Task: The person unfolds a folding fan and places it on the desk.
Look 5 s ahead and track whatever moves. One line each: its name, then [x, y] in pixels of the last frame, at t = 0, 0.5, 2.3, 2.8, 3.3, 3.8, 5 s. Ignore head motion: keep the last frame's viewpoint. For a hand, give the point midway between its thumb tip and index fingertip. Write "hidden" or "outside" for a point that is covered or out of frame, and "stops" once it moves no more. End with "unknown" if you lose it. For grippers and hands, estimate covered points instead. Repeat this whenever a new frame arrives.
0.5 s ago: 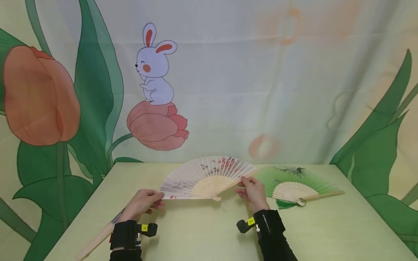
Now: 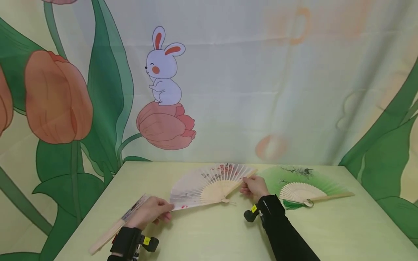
folding fan painted with birds and flowers: [121, 223] [121, 223] [118, 223] [124, 225] [138, 215] [171, 199] [233, 173]
left hand: [175, 207] [177, 217] [125, 218] [130, 220] [143, 209] [174, 197] [230, 167]
right hand: [242, 178] [240, 181] [167, 194] [156, 209] [158, 210] [172, 194] [231, 170]

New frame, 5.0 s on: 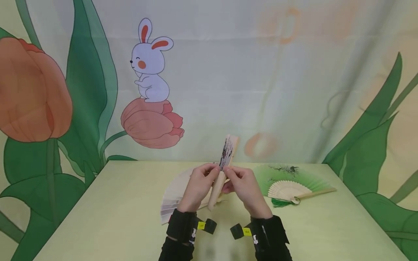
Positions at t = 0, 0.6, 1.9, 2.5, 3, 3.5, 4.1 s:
folding fan painted with birds and flowers: [223, 172] [224, 162] [217, 153] [217, 151] [218, 150] [219, 147] [224, 144]
left hand: [220, 166] [217, 164] [199, 161] stops
right hand: [220, 169] [226, 166] [234, 166] [237, 165] [240, 165] [243, 162] [249, 162]

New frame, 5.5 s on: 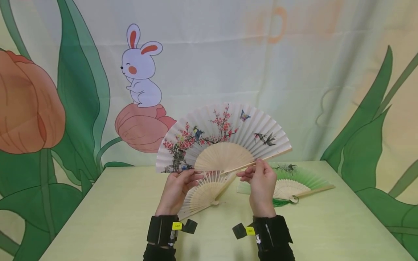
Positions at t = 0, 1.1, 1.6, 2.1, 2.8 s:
folding fan painted with birds and flowers: [223, 141] [210, 152] [157, 165] [132, 185] hidden
left hand: [194, 168] [182, 171] [132, 184] [91, 218] unknown
right hand: [252, 161] [236, 164] [191, 165] [166, 174] unknown

